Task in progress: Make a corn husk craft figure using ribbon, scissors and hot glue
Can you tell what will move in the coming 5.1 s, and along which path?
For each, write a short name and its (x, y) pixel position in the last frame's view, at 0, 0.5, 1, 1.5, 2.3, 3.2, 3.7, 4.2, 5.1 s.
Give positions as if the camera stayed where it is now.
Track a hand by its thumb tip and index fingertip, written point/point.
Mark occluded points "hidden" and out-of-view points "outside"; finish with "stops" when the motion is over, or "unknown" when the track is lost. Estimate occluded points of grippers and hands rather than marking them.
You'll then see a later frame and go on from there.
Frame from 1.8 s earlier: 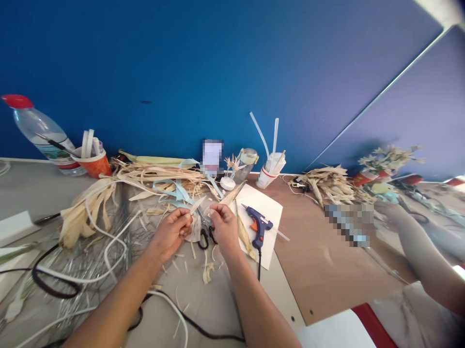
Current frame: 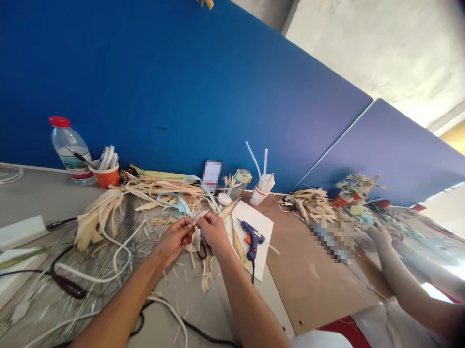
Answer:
small fan-shaped corn husk piece: (193, 243) (193, 243) (193, 243) (193, 243) (193, 243) (205, 227) (204, 229) (204, 231) (208, 236)
left hand: (196, 224)/(194, 226) (196, 221)/(196, 227) (200, 225)/(196, 229) (195, 222)/(192, 227) (192, 221)/(189, 226) (199, 231)/(191, 236) (199, 230)/(191, 233) (200, 232)/(192, 236) (200, 243)/(192, 247)
right hand: (197, 216)/(197, 223) (200, 218)/(201, 226) (198, 220)/(197, 227) (201, 220)/(200, 224) (197, 235)/(196, 222) (218, 215)/(216, 209) (215, 218)/(211, 208) (213, 220)/(210, 221) (213, 222)/(208, 222)

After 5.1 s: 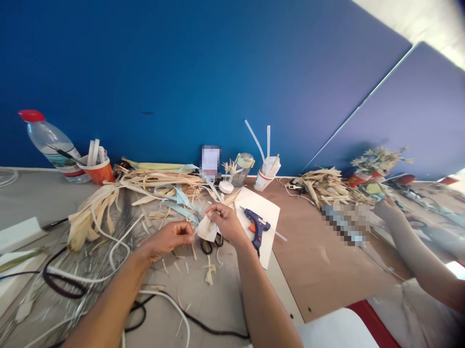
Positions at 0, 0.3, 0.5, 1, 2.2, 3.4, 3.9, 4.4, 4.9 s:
small fan-shaped corn husk piece: (206, 229) (205, 232) (205, 233) (205, 234) (200, 230) (193, 255) stops
bunch of dried corn husk strips: (161, 179) (161, 179) (161, 179) (161, 179) (161, 179) (161, 179) (161, 179) (153, 174) (149, 170)
left hand: (197, 237)/(190, 240) (197, 239)/(188, 241) (197, 240)/(189, 241) (197, 238)/(192, 240) (194, 227)/(195, 229) (177, 211)/(178, 212) (174, 209)/(175, 218) (173, 219)/(177, 216) (175, 216)/(176, 216)
right hand: (210, 214)/(206, 214) (208, 215)/(204, 216) (207, 216)/(203, 216) (206, 217)/(204, 218) (203, 214)/(200, 211) (200, 197)/(196, 196) (175, 190)/(172, 190) (169, 190)/(166, 190) (175, 175)/(172, 177)

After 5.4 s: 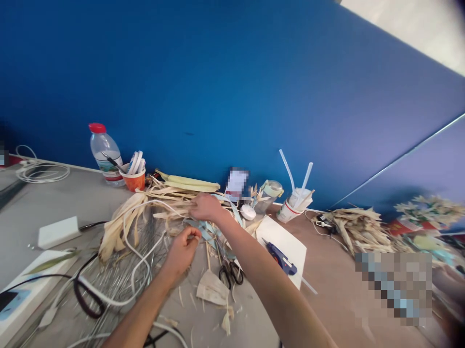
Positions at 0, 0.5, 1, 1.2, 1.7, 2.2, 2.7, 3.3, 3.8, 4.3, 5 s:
large yellow-green corn husk: (189, 183) (183, 184) (183, 179) (179, 211) (195, 222) (200, 225) (197, 226) (202, 222) (204, 220) (205, 220) (210, 211)
left hand: (198, 237)/(200, 238) (198, 238)/(199, 238) (187, 222)/(189, 221) (179, 222)/(185, 222) (199, 232)/(190, 234) (201, 232)/(195, 228) (192, 224)/(191, 230) (201, 232)/(193, 234) (196, 230)/(188, 233) (194, 230)/(185, 234) (192, 233)/(183, 237)
right hand: (190, 205)/(192, 200) (200, 190)/(198, 184) (209, 178)/(206, 178) (209, 205)/(203, 197) (199, 228)/(201, 225) (202, 229)/(201, 227) (202, 231)/(201, 232) (211, 224)/(208, 223) (213, 219)/(212, 220) (213, 217)/(211, 218) (212, 207)/(207, 206)

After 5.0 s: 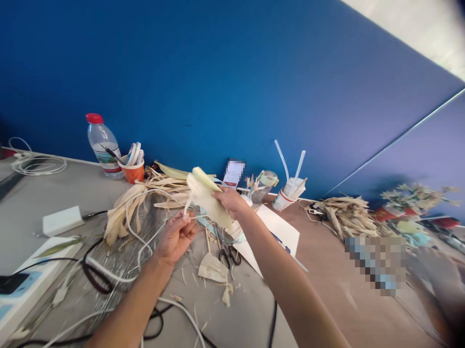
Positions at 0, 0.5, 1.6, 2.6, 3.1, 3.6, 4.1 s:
large yellow-green corn husk: (209, 198) (209, 157) (187, 179) hidden hidden hidden hidden
thin corn husk strip: (187, 207) (175, 203) (178, 206) (177, 200) (210, 239) (222, 228) (217, 230)
bunch of dried corn husk strips: (172, 189) (172, 189) (172, 189) (177, 173) (188, 177) stops
left hand: (193, 217)/(185, 221) (190, 213)/(186, 216) (191, 214)/(185, 221) (192, 212)/(190, 219) (208, 225)/(205, 224) (210, 224)/(209, 222) (212, 227)/(213, 227)
right hand: (211, 195)/(206, 194) (216, 156)/(215, 158) (216, 210)/(210, 205) (204, 183)/(199, 174) (213, 241)/(207, 219) (227, 230)/(222, 232) (231, 225)/(227, 239)

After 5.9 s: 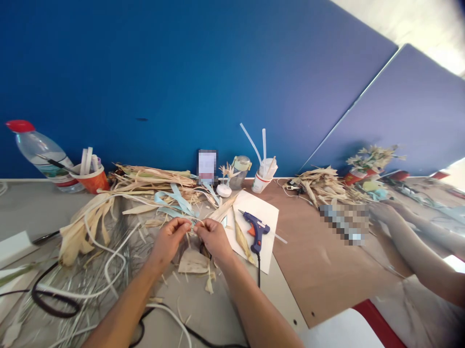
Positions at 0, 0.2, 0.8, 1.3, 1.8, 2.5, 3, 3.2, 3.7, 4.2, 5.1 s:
thin corn husk strip: (193, 221) (195, 220) (190, 227) (188, 231) (192, 228) (191, 230) (191, 232) (191, 232) (196, 221) (193, 220) (193, 226)
left hand: (191, 224)/(189, 225) (191, 221)/(191, 231) (191, 227)/(193, 226) (193, 226)/(190, 232) (191, 223)/(191, 225) (192, 224)/(191, 230) (192, 225)/(193, 225) (194, 225)/(193, 224) (189, 223)/(189, 223) (189, 222)/(186, 215) (197, 237)/(195, 240)
right hand: (195, 227)/(196, 231) (199, 224)/(197, 226) (195, 228)/(188, 230) (195, 230)/(190, 230) (199, 228)/(194, 228) (196, 230)/(192, 231) (198, 229)/(191, 228) (198, 229)/(192, 228) (204, 221)/(200, 215) (199, 222)/(195, 220) (195, 225)/(193, 227)

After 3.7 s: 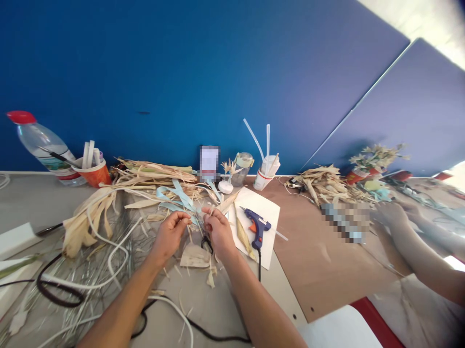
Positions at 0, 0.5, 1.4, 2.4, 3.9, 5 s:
left hand: (191, 218)/(190, 218) (191, 217)/(187, 211) (199, 232)/(197, 235) (197, 225)/(194, 214) (202, 234)/(195, 239) (198, 225)/(193, 232)
right hand: (206, 217)/(202, 211) (201, 217)/(197, 216) (197, 220)/(194, 222) (194, 224)/(190, 224) (204, 214)/(200, 213) (196, 220)/(195, 221)

